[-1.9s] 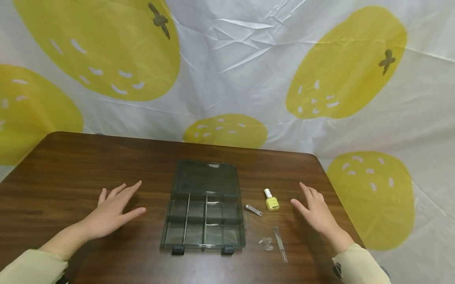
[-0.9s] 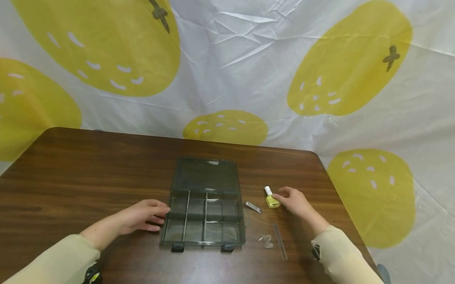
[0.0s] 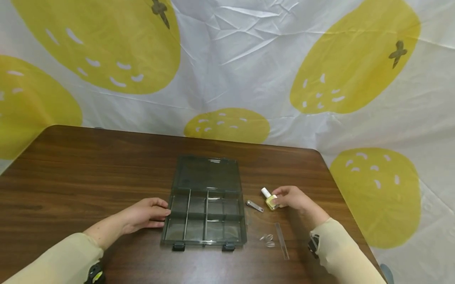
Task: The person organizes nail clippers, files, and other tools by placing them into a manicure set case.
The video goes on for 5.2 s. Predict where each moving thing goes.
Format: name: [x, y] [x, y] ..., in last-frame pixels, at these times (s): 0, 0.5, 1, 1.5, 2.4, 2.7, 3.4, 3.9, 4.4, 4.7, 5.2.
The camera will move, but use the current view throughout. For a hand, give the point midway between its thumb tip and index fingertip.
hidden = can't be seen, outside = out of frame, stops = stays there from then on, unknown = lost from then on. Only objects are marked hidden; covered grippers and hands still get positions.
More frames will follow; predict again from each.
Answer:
yellow nail polish bottle: [270, 200] [270, 197] [258, 195] [238, 197] [226, 207] stops
silver nail clipper: [255, 206] [255, 206] [255, 206] [255, 206] [255, 206] [255, 206] [254, 207] [254, 205] [255, 203] [251, 200] [242, 198]
right hand: [271, 195] [270, 193] [260, 190] [242, 191] [232, 199] [235, 192] [253, 198] [254, 201] [254, 197] [252, 194] [243, 192]

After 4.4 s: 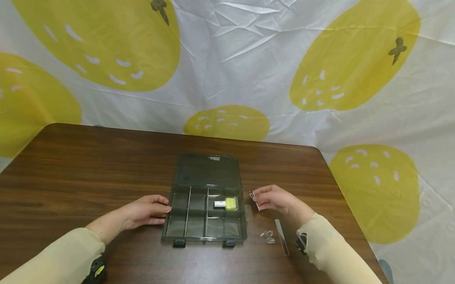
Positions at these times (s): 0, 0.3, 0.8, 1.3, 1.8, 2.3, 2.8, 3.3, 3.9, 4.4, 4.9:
silver nail clipper: [255, 200] [251, 197] [242, 195] [229, 192] [212, 196] [204, 199] [197, 203] stops
right hand: [254, 195] [252, 191] [243, 189] [233, 185] [218, 187] [212, 190] [221, 185] [250, 191] [278, 211] [279, 224] [278, 225]

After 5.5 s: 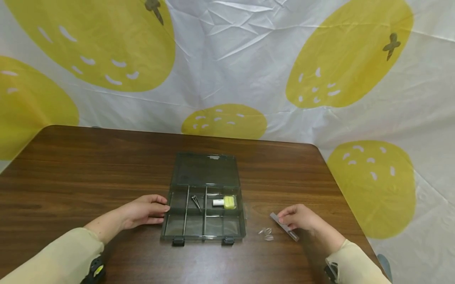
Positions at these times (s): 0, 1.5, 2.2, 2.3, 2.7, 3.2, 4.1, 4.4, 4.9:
nail file: [284, 226] [254, 209] [230, 215] [229, 217] [222, 229] stops
right hand: [277, 216] [248, 200] [226, 205] [226, 207] [227, 205] [252, 206] [268, 225] [268, 226] [269, 219]

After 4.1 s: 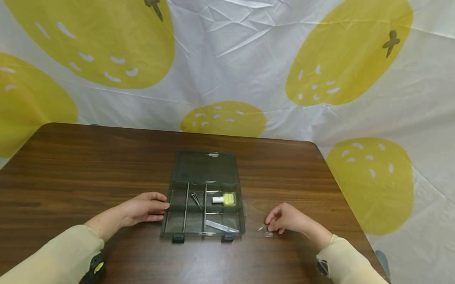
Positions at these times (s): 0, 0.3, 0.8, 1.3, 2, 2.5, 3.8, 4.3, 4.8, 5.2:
clear false nail tip: [267, 228] [267, 227] [265, 220] [251, 210] [211, 210] [197, 213] [190, 226] stops
clear false nail tip: [269, 235] [269, 235] [269, 235] [269, 235] [269, 235] [269, 235] [269, 235] [268, 235] [268, 234] [265, 226]
right hand: [267, 222] [268, 223] [268, 216] [253, 206] [217, 205] [204, 209] [265, 221] [268, 227] [267, 228] [267, 222]

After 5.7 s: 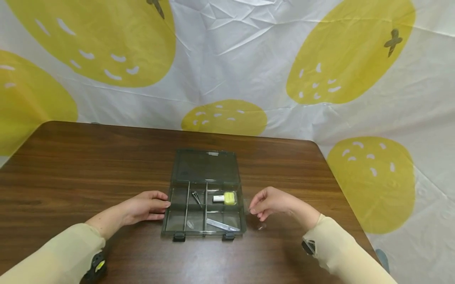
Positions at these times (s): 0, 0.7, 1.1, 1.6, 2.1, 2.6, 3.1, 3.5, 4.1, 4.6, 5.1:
clear false nail tip: [250, 211] [211, 211] [199, 215] [199, 218] stops
clear false nail tip: [262, 227] [262, 227] [262, 227] [262, 227] [262, 227] [262, 227] [262, 227] [261, 228] [265, 226] [264, 218] [258, 211]
right hand: [252, 208] [217, 209] [205, 211] [203, 210] [224, 204] [255, 209] [264, 218] [263, 221] [266, 221] [268, 212] [263, 206]

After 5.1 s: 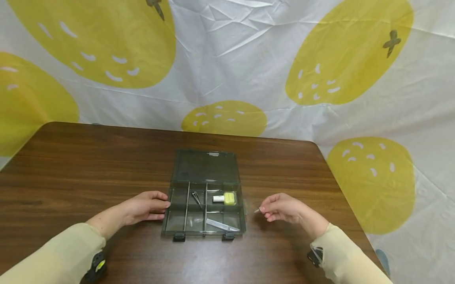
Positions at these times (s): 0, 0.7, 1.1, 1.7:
clear false nail tip: [257, 211] [228, 207] [212, 208] [199, 216]
right hand: [262, 206] [235, 201] [219, 202] [206, 210]

